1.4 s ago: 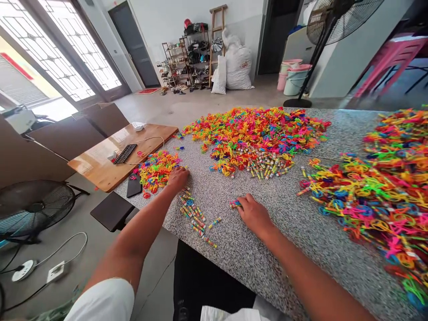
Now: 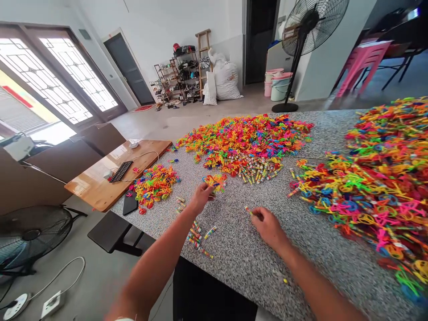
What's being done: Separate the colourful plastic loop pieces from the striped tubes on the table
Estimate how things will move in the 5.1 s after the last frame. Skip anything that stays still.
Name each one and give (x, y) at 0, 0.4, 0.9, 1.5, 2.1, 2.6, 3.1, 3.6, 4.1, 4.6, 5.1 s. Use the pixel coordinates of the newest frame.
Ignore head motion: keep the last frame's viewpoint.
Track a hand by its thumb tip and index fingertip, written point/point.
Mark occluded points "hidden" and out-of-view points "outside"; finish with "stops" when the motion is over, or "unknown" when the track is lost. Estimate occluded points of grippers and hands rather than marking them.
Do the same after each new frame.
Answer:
striped tube: (249, 211) (240, 209) (246, 211) (259, 202) (252, 209) (251, 204) (250, 202) (246, 204) (249, 206) (249, 210) hidden
bunch of green and yellow plastic loops: (215, 182) (234, 216) (241, 221) (247, 224) (242, 217) (248, 227) (248, 225) (247, 228) (246, 226) (246, 227) (246, 230)
left hand: (217, 186)/(215, 190) (234, 209)/(233, 211) (241, 214)/(239, 210) (244, 216)/(242, 213) (237, 208)/(235, 205) (249, 219)/(248, 214) (247, 223)/(246, 217) (245, 225)/(241, 225) (246, 223)/(243, 220) (243, 221)/(240, 219) (243, 219)/(244, 218)
right hand: (252, 216)/(251, 216) (241, 219)/(241, 217) (246, 211)/(248, 211) (258, 204)/(259, 203) (256, 212)/(256, 212) (253, 207)/(252, 210) (252, 203)/(253, 207) (249, 205)/(250, 210) (251, 208)/(250, 213) (253, 211)/(254, 214) (252, 222)/(248, 221)

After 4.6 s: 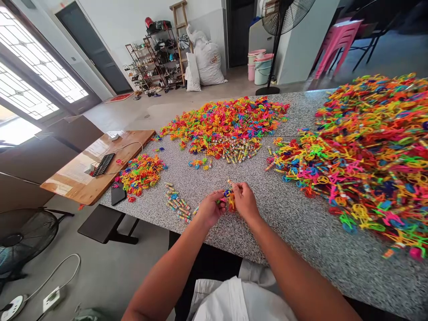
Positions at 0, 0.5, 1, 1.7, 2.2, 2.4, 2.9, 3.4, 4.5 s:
striped tube: (231, 184) hidden hidden (245, 187) (232, 196) (232, 194) (232, 188) hidden (242, 188)
orange plastic loop cluster: hidden hidden (241, 198) (250, 170) stops
left hand: (225, 194)/(223, 192) (225, 191)/(226, 191) (231, 198)/(226, 200) (225, 196)/(223, 201) (229, 197)/(228, 202) (228, 197)/(228, 200) (225, 197)/(225, 197) (225, 201)/(226, 200) (229, 199)/(229, 198)
right hand: (234, 184)/(235, 187) (232, 192)/(229, 193) (235, 197)/(234, 198) (242, 193)/(240, 194) (230, 202)/(228, 196) (231, 203)/(228, 195) (229, 209)/(224, 195) (231, 208)/(233, 203) (237, 204)/(232, 195)

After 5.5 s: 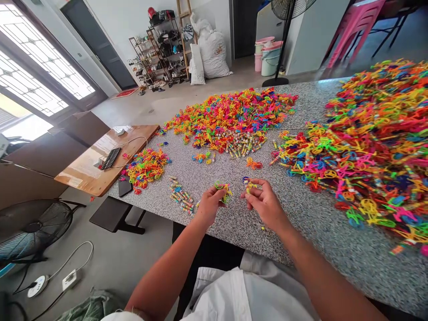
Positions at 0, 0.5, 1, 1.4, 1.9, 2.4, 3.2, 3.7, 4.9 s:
striped tube: (253, 185) (245, 186) (246, 194) (250, 196) (267, 194) hidden hidden hidden hidden
bunch of green and yellow plastic loops: (224, 193) (234, 195) (236, 191) (238, 195) (255, 189) hidden hidden hidden hidden
orange plastic loop cluster: (253, 163) (253, 163) (253, 163) (253, 163) (253, 163) (253, 163) (223, 176) (211, 179) (216, 182)
dark blue and yellow loop piece: (245, 180) (245, 180) (245, 180) (245, 180) (245, 180) (244, 181) (195, 180) (184, 185) (211, 191)
left hand: (229, 189)/(228, 189) (236, 193)/(231, 194) (235, 192)/(233, 191) (240, 196)/(235, 198) (243, 189)/(240, 189) (247, 189)/(245, 183) (206, 179)/(201, 179) (191, 182)/(190, 183) (216, 184)/(219, 185)
right hand: (248, 193)/(249, 186) (245, 188)/(245, 187) (245, 196)/(244, 194) (248, 199)/(245, 196) (269, 190)/(267, 189) (255, 192)/(253, 192) (229, 176)/(230, 172) (209, 189)/(212, 188) (225, 187)/(227, 187)

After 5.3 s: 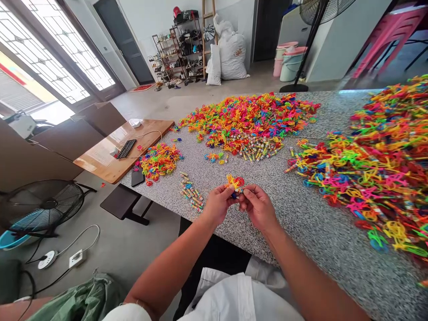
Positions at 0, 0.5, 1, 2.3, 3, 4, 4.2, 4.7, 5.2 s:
orange plastic loop cluster: (235, 183) (278, 180) hidden hidden hidden hidden hidden hidden hidden
dark blue and yellow loop piece: (235, 193) (276, 187) hidden hidden hidden hidden hidden hidden hidden
orange and red plastic loop cluster: hidden hidden (225, 179) (220, 193) (220, 196) (227, 201) (228, 201) (285, 165) (285, 165)
striped tube: hidden hidden hidden hidden hidden hidden hidden (202, 188) (211, 188)
left hand: (236, 186)/(237, 190) (245, 185)/(242, 180) (227, 182)/(223, 182) (219, 195)/(219, 188) (218, 197)/(219, 186) (219, 202)/(225, 189) (222, 201)/(226, 186) (192, 215)/(189, 206) (208, 182)/(201, 174)
right hand: (245, 190)/(246, 191) (291, 183)/(291, 186) (229, 196)/(227, 198) (222, 190)/(225, 190) (226, 196)/(226, 195) (230, 197)/(232, 199) (227, 198)/(229, 201) (228, 201)/(228, 194) (215, 191)/(216, 192)

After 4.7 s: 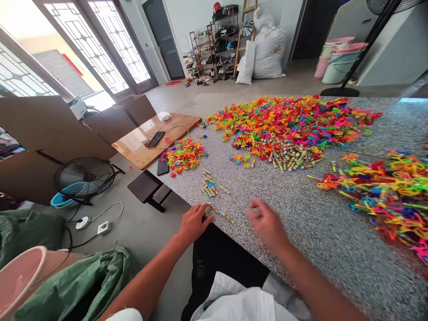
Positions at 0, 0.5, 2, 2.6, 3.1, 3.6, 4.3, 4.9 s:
blue and orange plastic loop cluster: (237, 159) (237, 159) (260, 189) (273, 201) (281, 202) hidden hidden hidden
green and yellow plastic loop piece: (247, 163) (247, 163) (247, 163) (247, 163) (247, 163) (247, 163) (244, 163) (238, 163)
striped tube: (224, 189) (233, 191) (272, 199) (280, 211) (284, 211) hidden hidden hidden
left hand: (212, 214)/(208, 204) (230, 183)/(223, 174) (256, 187)/(254, 188) (271, 198)/(268, 201) (281, 201)/(276, 204) (260, 171)/(258, 163) (238, 167)/(242, 161) (237, 172)/(235, 171)
right hand: (253, 208)/(253, 201) (237, 194)/(238, 196) (278, 205)/(277, 203) (283, 210)/(279, 209) (290, 213)/(283, 212) unknown

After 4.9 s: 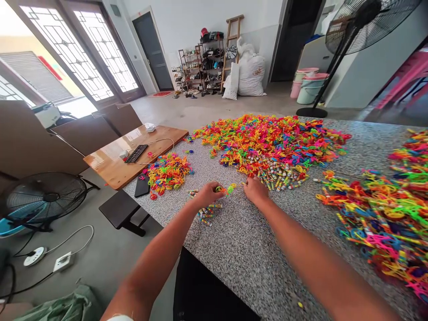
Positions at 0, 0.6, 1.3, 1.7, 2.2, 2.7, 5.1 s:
green and yellow plastic loop piece: (226, 189) (243, 213) (244, 226) (246, 231) hidden hidden hidden
striped tube: (243, 185) (247, 209) (255, 220) (255, 225) hidden hidden hidden
heap of colourful loops and tubes: (267, 171) (267, 171) (267, 171) (267, 171) (267, 171) (267, 171) (234, 191)
left hand: (225, 195)/(223, 193) (243, 215)/(240, 215) (244, 227)/(242, 227) (248, 234)/(244, 233) (199, 191)/(198, 184) (216, 203)/(215, 193) (227, 165)/(226, 162)
right hand: (245, 184)/(245, 184) (252, 209)/(251, 208) (256, 222)/(253, 218) (257, 230)/(251, 226) (358, 201)/(356, 200) (256, 177)/(258, 178) (251, 166)/(252, 170)

